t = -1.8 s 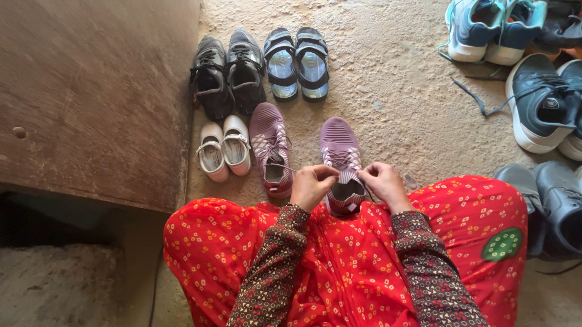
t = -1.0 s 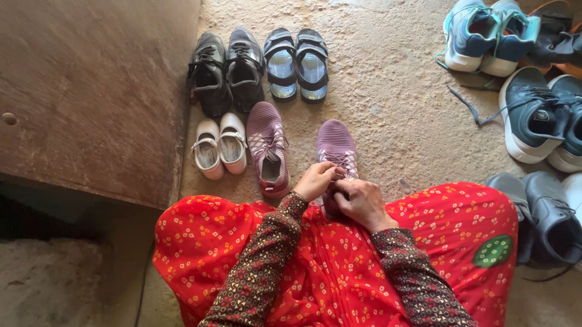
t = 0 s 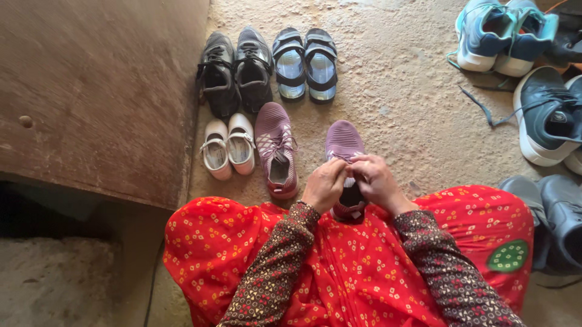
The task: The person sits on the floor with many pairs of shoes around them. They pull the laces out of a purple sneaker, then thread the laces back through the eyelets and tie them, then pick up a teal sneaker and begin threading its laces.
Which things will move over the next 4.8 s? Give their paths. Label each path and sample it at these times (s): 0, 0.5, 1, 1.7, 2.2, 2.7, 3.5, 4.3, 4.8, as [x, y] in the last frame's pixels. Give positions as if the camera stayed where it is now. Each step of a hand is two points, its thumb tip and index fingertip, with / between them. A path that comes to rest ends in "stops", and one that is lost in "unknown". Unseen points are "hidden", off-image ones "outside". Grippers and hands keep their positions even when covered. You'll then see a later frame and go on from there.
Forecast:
left hand: [348, 168]/[347, 169] [334, 158]/[339, 154] [324, 167]/[325, 167] [331, 169]/[331, 164] [329, 166]/[327, 166] [336, 160]/[341, 163] [339, 162]/[344, 157] [345, 164]/[347, 160] [339, 157]/[345, 156]
right hand: [353, 174]/[347, 167] [369, 160]/[369, 158] [449, 165]/[445, 170] [353, 172]/[354, 167] [369, 169]/[369, 168] [365, 156]/[358, 160] [354, 163]/[349, 157] [351, 163]/[350, 162] [347, 170]/[351, 168]

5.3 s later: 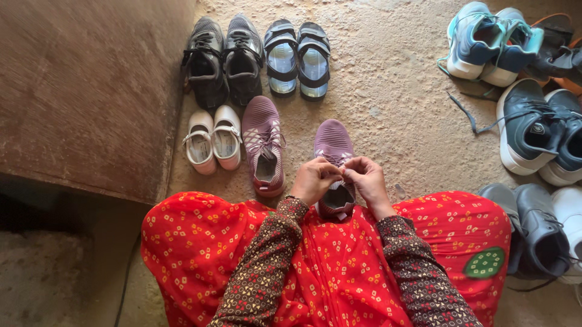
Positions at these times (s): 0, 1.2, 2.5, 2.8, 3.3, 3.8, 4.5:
purple knit sneaker: [334, 169] [340, 167] [382, 143] [382, 143] [382, 143] [348, 168] [346, 164]
left hand: [340, 178]/[340, 172] [339, 169]/[336, 167] [535, 5]/outside unknown
right hand: [346, 169]/[346, 167] [347, 169]/[340, 164] outside unknown

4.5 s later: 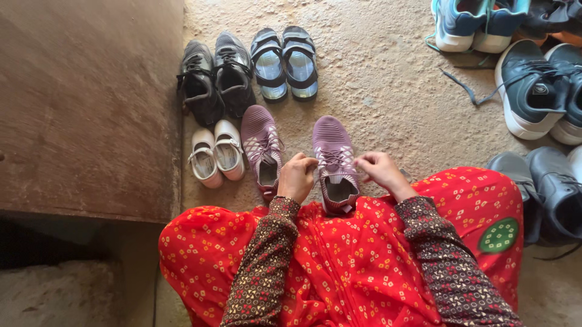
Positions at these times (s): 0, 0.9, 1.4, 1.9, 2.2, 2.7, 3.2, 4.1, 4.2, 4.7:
left hand: [313, 165]/[317, 163] [326, 160]/[328, 163] [328, 163]/[331, 156] [327, 163]/[320, 162] [333, 166]/[336, 163] [325, 160]/[330, 156] [335, 168]/[336, 165] [332, 166]/[329, 169] [332, 166]/[330, 168] [309, 167]/[306, 166]
right hand: [358, 161]/[355, 164] [362, 143]/[360, 150] [345, 160]/[338, 154] [341, 166]/[339, 163] [340, 165]/[337, 163] [338, 167]/[339, 165] [341, 165]/[340, 163] [339, 165]/[335, 165] [339, 166]/[334, 165] [347, 163]/[350, 165]

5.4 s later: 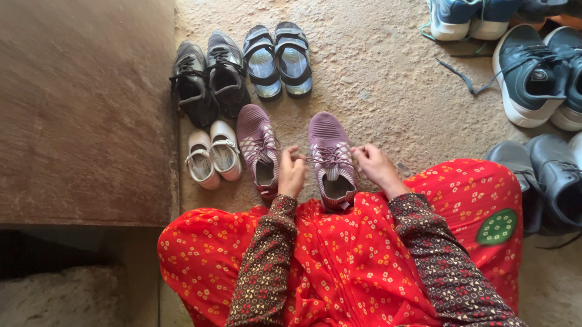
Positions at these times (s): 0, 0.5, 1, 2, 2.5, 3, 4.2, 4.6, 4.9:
purple knit sneaker: [332, 161] [321, 147] [299, 140] [323, 103] stops
teal sneaker with mint laces (left shoe): [453, 12] [453, 12] [453, 12] [453, 12] [453, 12] [453, 12] [429, 22] [371, 91] [355, 84]
teal sneaker with mint laces (right shoe): [495, 12] [495, 12] [495, 12] [495, 12] [495, 12] [495, 12] [479, 24] [406, 71] [388, 65]
left hand: [301, 160]/[298, 147] [307, 166]/[300, 149] [290, 166]/[280, 149] [328, 123]/[319, 105] [397, 77]/[389, 64] [400, 62]/[389, 51] [375, 57]/[376, 49] [372, 110]/[359, 99] [386, 69]/[384, 59]
right hand: [353, 154]/[355, 154] [343, 160]/[339, 139] [315, 162]/[313, 137] [330, 130]/[323, 112] [396, 75]/[392, 59] [395, 60]/[395, 47] [443, 39]/[444, 43] [379, 121]/[385, 108] [380, 99]/[387, 83]

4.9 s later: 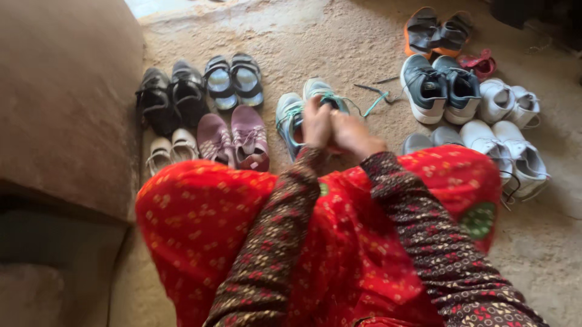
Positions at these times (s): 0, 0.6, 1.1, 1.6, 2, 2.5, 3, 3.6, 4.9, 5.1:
teal sneaker with mint laces (left shoe): [292, 125] [313, 166] [321, 169] [318, 181] [316, 184] [316, 198] [313, 197] [315, 200] stops
teal sneaker with mint laces (right shoe): [325, 102] [344, 143] [400, 141] [411, 107] [419, 105] stops
left hand: [323, 107]/[321, 96] [310, 177]/[286, 147] [313, 184]/[305, 150] [307, 192]/[303, 163] [307, 200]/[295, 171] [292, 193]/[302, 168] [294, 192]/[297, 175] [295, 192]/[289, 189] [313, 200]/[322, 166] [313, 184]/[318, 174]
right hand: [320, 141]/[326, 123] [342, 182]/[342, 153] [399, 170]/[407, 147] [406, 127]/[404, 99] [332, 183]/[332, 156] [367, 171]/[355, 163] [330, 244]/[328, 230] [417, 130]/[409, 139] [331, 190]/[319, 173] [336, 184]/[320, 173]

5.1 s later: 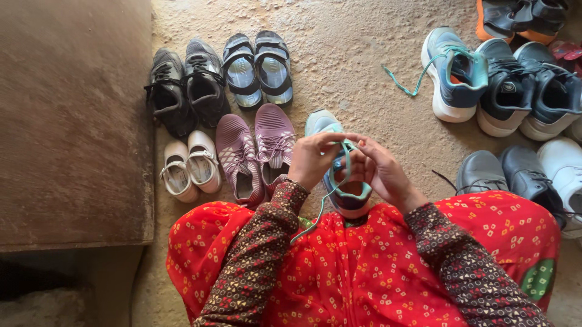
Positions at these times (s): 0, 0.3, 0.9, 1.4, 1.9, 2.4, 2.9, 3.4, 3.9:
left hand: [339, 144]/[345, 135] [323, 144]/[318, 141] [333, 137]/[334, 131] [346, 153]/[343, 152] [354, 157]/[349, 155] [359, 158]/[350, 158] [357, 163]/[351, 158] [338, 173]/[329, 128] [332, 166]/[307, 120]
right hand: [362, 144]/[347, 135] [377, 139]/[373, 133] [361, 155]/[361, 140] [365, 155]/[362, 144] [365, 156]/[363, 143] [364, 157]/[361, 146] [363, 154]/[360, 146] [387, 140]/[385, 133] [370, 141]/[367, 147]

